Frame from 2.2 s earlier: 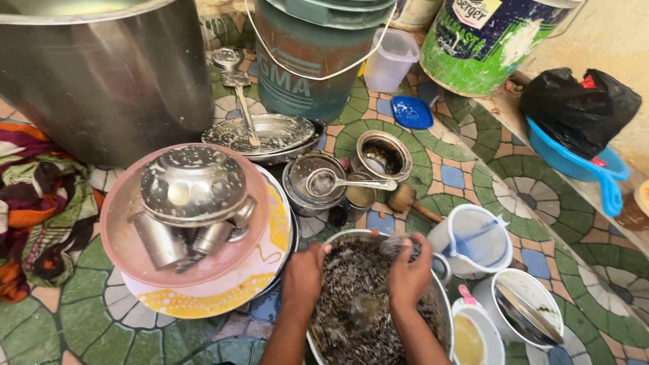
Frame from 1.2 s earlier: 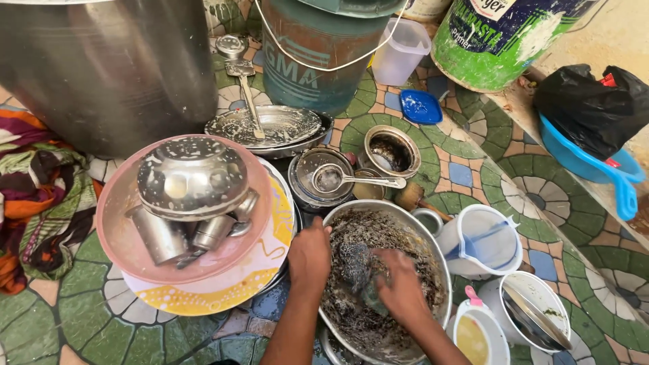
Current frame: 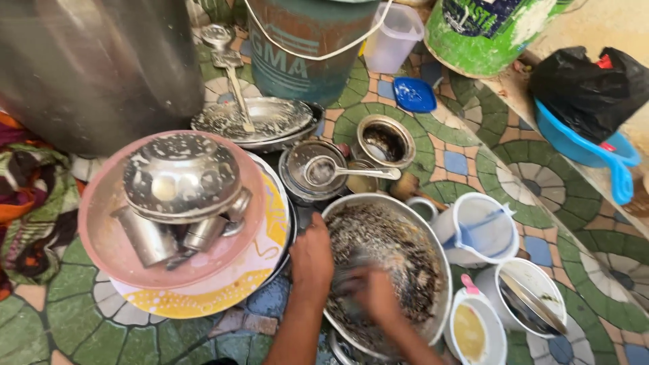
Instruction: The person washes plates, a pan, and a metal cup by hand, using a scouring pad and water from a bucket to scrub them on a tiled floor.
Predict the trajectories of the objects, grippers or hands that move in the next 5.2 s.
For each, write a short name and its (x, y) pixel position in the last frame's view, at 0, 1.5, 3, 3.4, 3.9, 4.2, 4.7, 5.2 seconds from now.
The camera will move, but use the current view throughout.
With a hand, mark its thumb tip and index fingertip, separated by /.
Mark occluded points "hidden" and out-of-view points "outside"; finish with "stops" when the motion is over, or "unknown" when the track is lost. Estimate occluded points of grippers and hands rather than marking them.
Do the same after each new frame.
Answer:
burnt metal pan with handles: (383, 276) (368, 266) (361, 231) (361, 231) (426, 267) (433, 278) (411, 143) (432, 141)
steel wool scrubber: (355, 270) (494, 324) (425, 284) stops
green scouring pad: (350, 301) (514, 313) (459, 318) (467, 320) (455, 170) (470, 182) (503, 211) hidden
left hand: (316, 234)/(317, 229) (409, 337)/(404, 328) (323, 178)/(319, 189) (332, 173)/(326, 186) (429, 168)/(408, 196) (417, 130)/(417, 155) (302, 118)/(338, 116) (339, 98)/(358, 136)
right hand: (363, 291)/(359, 279) (484, 294)/(488, 278) (454, 327)/(466, 304) (453, 321)/(466, 312) (466, 157)/(456, 140) (449, 155)/(443, 116) (468, 208)/(511, 165) (510, 165)/(489, 140)

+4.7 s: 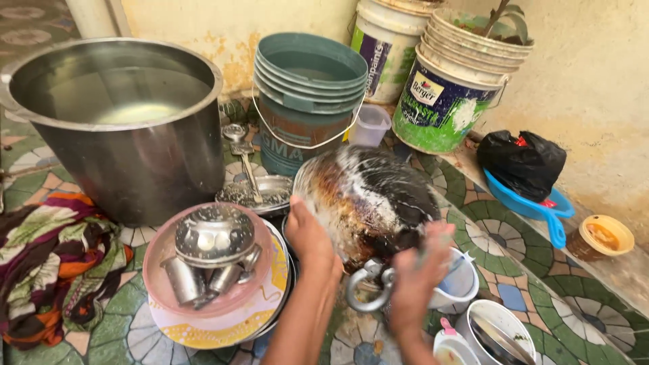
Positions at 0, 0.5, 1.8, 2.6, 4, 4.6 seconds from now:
burnt metal pan with handles: (367, 208) (380, 206) (280, 190) stops
green scouring pad: (430, 249) hidden (380, 288) (390, 321) (412, 297) (378, 244)
wooden masher: (404, 254) (404, 254) (404, 254) (404, 254) (404, 254) (407, 240)
left hand: (297, 195)/(321, 193) (320, 182)/(335, 205) (377, 276)/(373, 273) (326, 281)/(331, 279) (337, 306)/(343, 285) (368, 275)/(361, 265)
right hand: (407, 249)/(432, 219) (443, 221)/(432, 204) (372, 298)/(375, 275) (393, 320)/(394, 310) (414, 292)/(414, 286) (373, 258)/(384, 230)

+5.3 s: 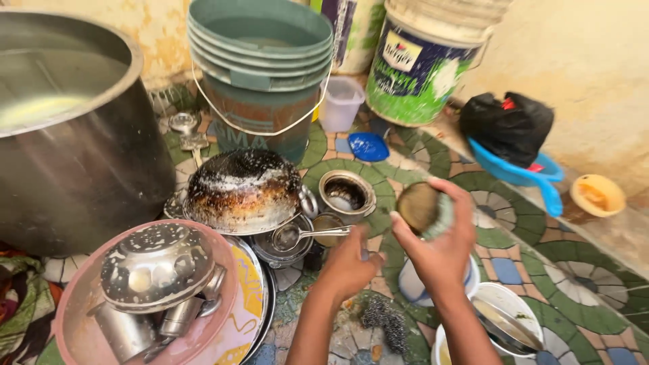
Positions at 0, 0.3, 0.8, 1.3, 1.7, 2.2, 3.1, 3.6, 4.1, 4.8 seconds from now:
green scouring pad: (441, 217) (521, 236) (446, 181) (391, 210) (378, 260) (363, 318) (388, 260) (384, 277) (399, 352) hidden
wooden masher: (416, 211) (403, 266) (435, 261) (345, 313) (350, 285) (320, 242) (366, 234) (372, 264) (377, 309) (419, 348)
left hand: (385, 257)/(371, 232) (449, 248)/(434, 223) (447, 262)/(435, 264) (418, 260)/(397, 239) (368, 195)/(351, 188) (318, 198)/(318, 199) (308, 195)/(321, 213) (321, 272)/(322, 271) (349, 359)/(355, 362) outside
right hand: (395, 215)/(431, 182) (448, 219)/(483, 190) (416, 207)/(412, 214) (384, 221)/(383, 214) (381, 250)/(354, 255) (333, 313)/(343, 300) (383, 232)/(370, 238) (390, 266)/(383, 256) (384, 358)/(388, 360) outside

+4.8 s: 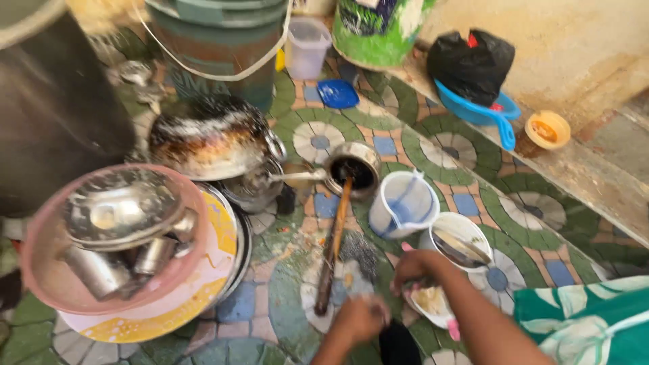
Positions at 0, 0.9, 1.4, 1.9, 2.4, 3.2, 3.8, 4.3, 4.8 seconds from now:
steel lid with green knob: (460, 247) (528, 184) (402, 92) (388, 81) (371, 156) (366, 157) (368, 140) (367, 157) (328, 135)
left hand: (380, 309)/(379, 311) (332, 118)/(322, 113) (375, 131)/(362, 96) (370, 107)/(351, 90) (347, 115)/(339, 111) (360, 165)/(348, 137) (361, 140)/(351, 115) (359, 134)/(356, 123) (344, 148)/(334, 146)
right hand: (406, 290)/(415, 291) (519, 157)/(519, 158) (393, 80)/(389, 89) (401, 39)/(376, 57) (359, 79)/(347, 92) (339, 111)/(334, 115) (384, 81)/(366, 95) (389, 110)/(367, 116) (352, 138)/(341, 132)

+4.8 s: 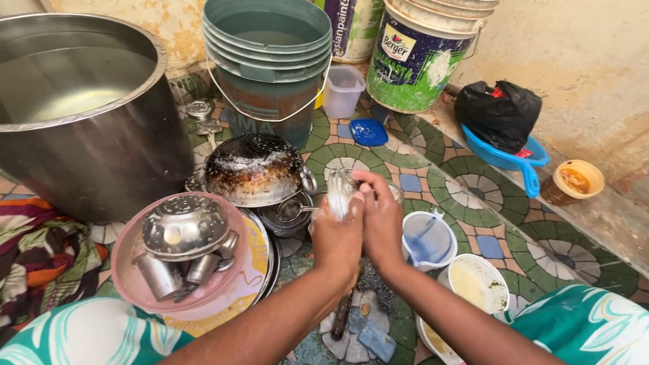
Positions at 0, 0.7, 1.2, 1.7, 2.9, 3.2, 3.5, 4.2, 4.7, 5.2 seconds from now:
steel wool scrubber: (376, 284) (376, 284) (375, 277) (375, 273) (353, 203) (345, 233) (329, 244) (341, 204) (335, 224) (335, 190)
green scouring pad: hidden hidden (370, 274) (333, 311) stops
steel lid with green knob: (343, 198) (344, 213) (316, 280) (306, 246) (334, 210) (334, 215) (337, 212) (344, 204) (343, 194) (342, 191)
left hand: (361, 197)/(354, 193) (301, 192)/(327, 200) (285, 270)/(291, 265) (278, 242)/(274, 234) (304, 198)/(302, 174) (306, 195)/(304, 183) (305, 191)/(307, 174) (311, 198)/(309, 169) (310, 190)/(312, 170) (306, 185)/(307, 162)
right hand: (370, 188)/(361, 180) (406, 190)/(383, 205) (375, 282)/(372, 260) (388, 263)/(392, 259) (357, 216)/(354, 206) (351, 237)/(350, 224) (346, 249)/(334, 234) (352, 221)/(341, 197) (346, 232)/(338, 207) (344, 212)/(338, 185)

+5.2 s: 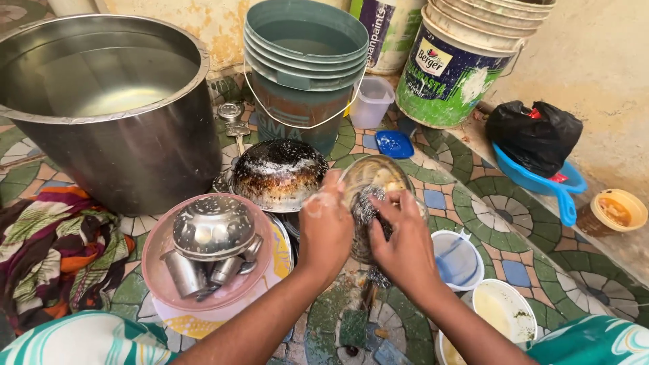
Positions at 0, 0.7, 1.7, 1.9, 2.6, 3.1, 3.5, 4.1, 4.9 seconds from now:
steel wool scrubber: (368, 205) (375, 218) (371, 205) (360, 177) (359, 198) (369, 197) (358, 200) (369, 199) (371, 205)
steel lid with green knob: (373, 206) (358, 210) (355, 200) (364, 186) (372, 202) (364, 186) (370, 192) (371, 189) (376, 193)
left hand: (337, 197)/(339, 174) (331, 191)/(332, 175) (335, 155)/(330, 162) (345, 146)/(340, 154) (340, 156)/(338, 159) (339, 144)/(339, 148) (349, 146)/(346, 150) (352, 142)/(348, 146) (354, 144)/(351, 148)
right hand: (373, 227)/(368, 199) (388, 237)/(374, 213) (373, 214)/(368, 193) (355, 193)/(357, 167) (368, 214)/(358, 187) (378, 216)/(365, 193) (375, 219)/(358, 195) (386, 215)/(369, 194) (381, 214)/(375, 197)

